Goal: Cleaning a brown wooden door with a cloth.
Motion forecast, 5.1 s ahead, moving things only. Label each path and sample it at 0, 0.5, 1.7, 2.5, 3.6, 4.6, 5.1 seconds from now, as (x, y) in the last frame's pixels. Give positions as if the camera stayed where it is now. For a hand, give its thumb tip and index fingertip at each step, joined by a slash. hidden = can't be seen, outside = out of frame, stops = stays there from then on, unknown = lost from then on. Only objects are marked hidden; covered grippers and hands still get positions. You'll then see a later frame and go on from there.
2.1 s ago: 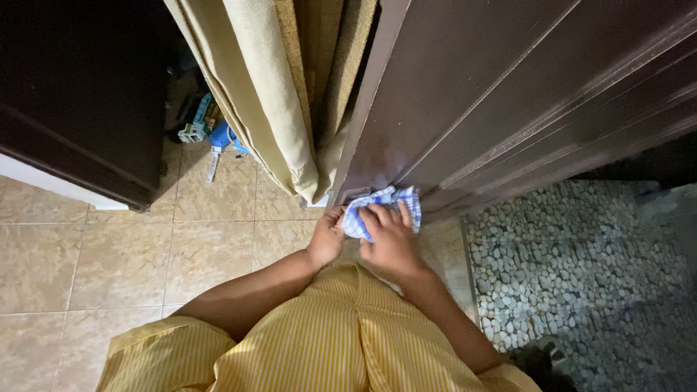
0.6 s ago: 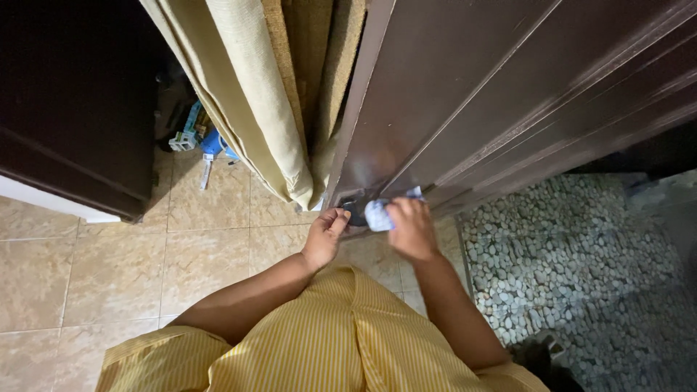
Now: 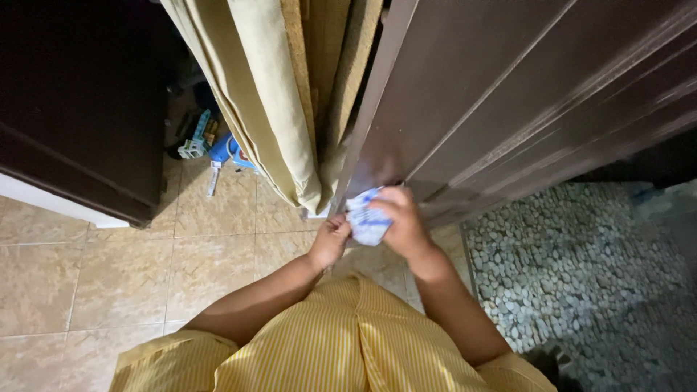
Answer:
blue and white checked cloth: (369, 215) (385, 206) (395, 217) (362, 224) (400, 187) (402, 161) (455, 150)
brown wooden door: (510, 102) (505, 101) (490, 104) (482, 105) (501, 97) (504, 82) (509, 87)
left hand: (351, 222)/(355, 230) (346, 212)/(353, 211) (366, 165)/(345, 143) (371, 168)/(349, 142) (359, 158)/(351, 141) (375, 173)/(348, 127) (369, 179)/(342, 150)
right hand: (369, 218)/(369, 205) (387, 203)/(390, 190) (399, 200)/(390, 192) (366, 198)/(360, 189) (399, 190)/(398, 182) (389, 169)/(401, 152) (433, 151)/(449, 140)

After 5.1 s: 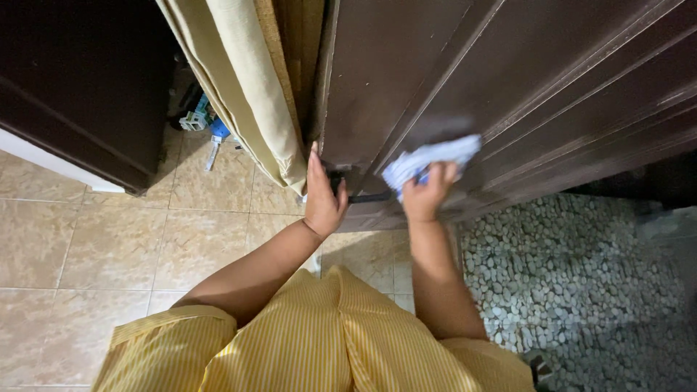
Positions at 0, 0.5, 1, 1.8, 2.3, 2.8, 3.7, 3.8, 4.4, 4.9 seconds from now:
blue and white checked cloth: (430, 161) (357, 188) (473, 134) (394, 167) (394, 176) (383, 174) (396, 159) (388, 177) (369, 173) (362, 177)
brown wooden door: (485, 103) (487, 98) (483, 106) (480, 96) (495, 90) (487, 78) (480, 86) (481, 87) (486, 86) (486, 82)
left hand: (341, 182)/(312, 152) (351, 201)/(354, 182) (347, 198)/(345, 182) (345, 212)/(358, 181) (345, 215)/(359, 186) (345, 208)/(351, 181) (339, 203)/(342, 174) stops
right hand: (409, 160)/(425, 150) (372, 199)/(372, 188) (456, 144)/(471, 129) (384, 187)/(375, 178) (388, 193)/(378, 184) (385, 193)/(386, 193) (400, 170)/(392, 159) (398, 187)/(385, 179) (379, 192)/(371, 186) (375, 192)/(368, 188)

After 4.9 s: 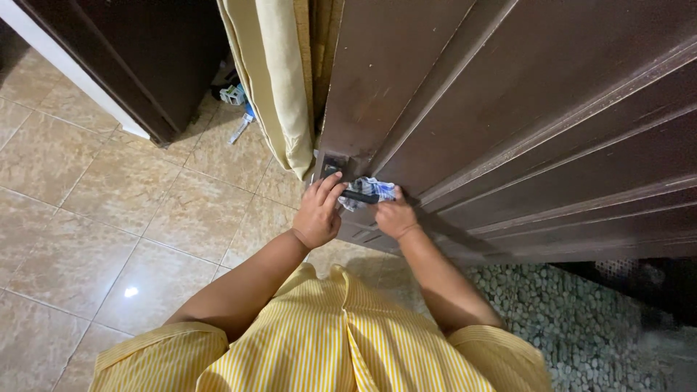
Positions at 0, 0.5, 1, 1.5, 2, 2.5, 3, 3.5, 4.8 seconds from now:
blue and white checked cloth: (368, 192) (366, 198) (401, 201) (399, 186) (381, 170) (376, 169) (403, 163) (450, 164) (394, 175)
right hand: (377, 210)/(372, 204) (379, 213)/(372, 198) (399, 216)/(391, 204) (394, 200)/(393, 189) (376, 184)/(373, 173) (375, 186)/(368, 173) (395, 173)/(393, 158) (430, 173)/(421, 164) (389, 189)/(390, 176)

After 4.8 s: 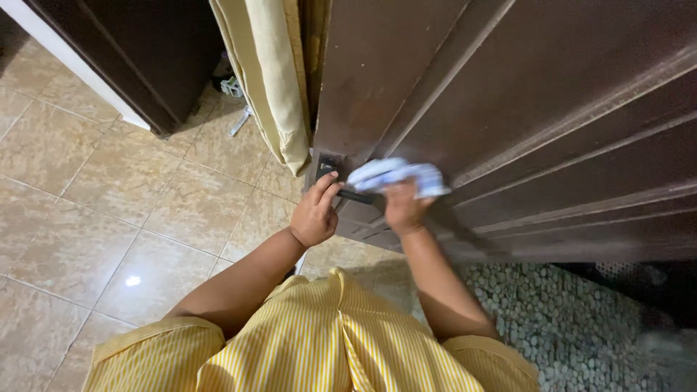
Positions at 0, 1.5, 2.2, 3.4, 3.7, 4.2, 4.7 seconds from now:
blue and white checked cloth: (397, 176) (441, 173) (434, 172) (402, 184) (403, 191) (372, 191) (364, 202)
right hand: (391, 190)/(393, 178) (438, 181)/(438, 170) (426, 179)/(419, 171) (397, 196)/(401, 179) (408, 206)/(407, 195) (379, 208)/(377, 202) (378, 218)/(374, 213)

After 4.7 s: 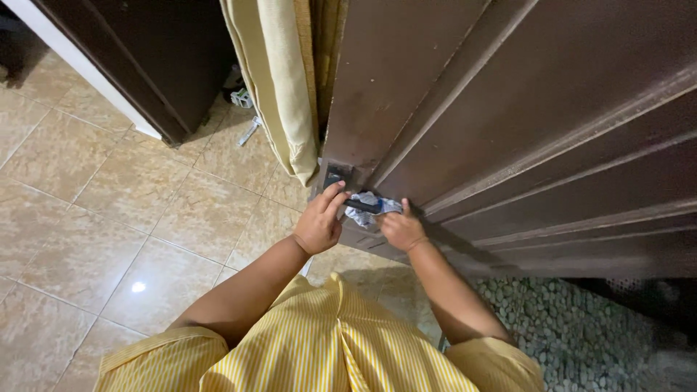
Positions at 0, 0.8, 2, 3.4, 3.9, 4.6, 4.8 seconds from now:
blue and white checked cloth: (370, 208) (430, 173) (413, 191) (431, 117) (428, 151) (479, 91) (528, 23)
brown wooden door: (510, 138) (508, 139) (530, 119) (533, 114) (543, 115) (545, 119) (554, 115)
left hand: (334, 220)/(348, 193) (333, 216)/(347, 190) (363, 257)/(365, 232) (421, 160)/(476, 138) (435, 172)/(472, 165) (497, 122)/(543, 102) (548, 83)/(606, 29)
right hand: (384, 224)/(380, 219) (414, 181)/(418, 182) (430, 207)/(432, 193) (506, 166)/(550, 147) (501, 169)/(543, 149) (505, 171)/(547, 150) (506, 170)/(549, 150)

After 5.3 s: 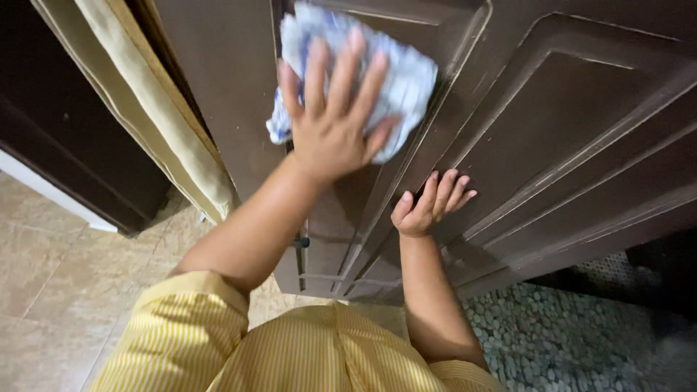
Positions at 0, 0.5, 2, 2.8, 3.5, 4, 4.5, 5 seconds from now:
blue and white checked cloth: (353, 83) (354, 139) (329, 135) (243, 67) (254, 177) (236, 155) (244, 146) (267, 205)
brown wooden door: (436, 136) (430, 139) (425, 143) (405, 139) (394, 145) (391, 150) (397, 151) (403, 149)
left hand: (385, 123)/(379, 58) (386, 151)/(395, 113) (354, 159)/(359, 132) (290, 99)/(264, 33) (289, 201)/(283, 171) (267, 184)/(237, 147) (284, 166)/(268, 127) (281, 212)/(304, 200)
right hand: (409, 194)/(437, 171) (408, 195)/(434, 171) (406, 193)/(436, 172) (406, 201)/(433, 180) (400, 206)/(428, 185) (404, 208)/(430, 188) (405, 210)/(431, 189) (401, 218)/(430, 198)

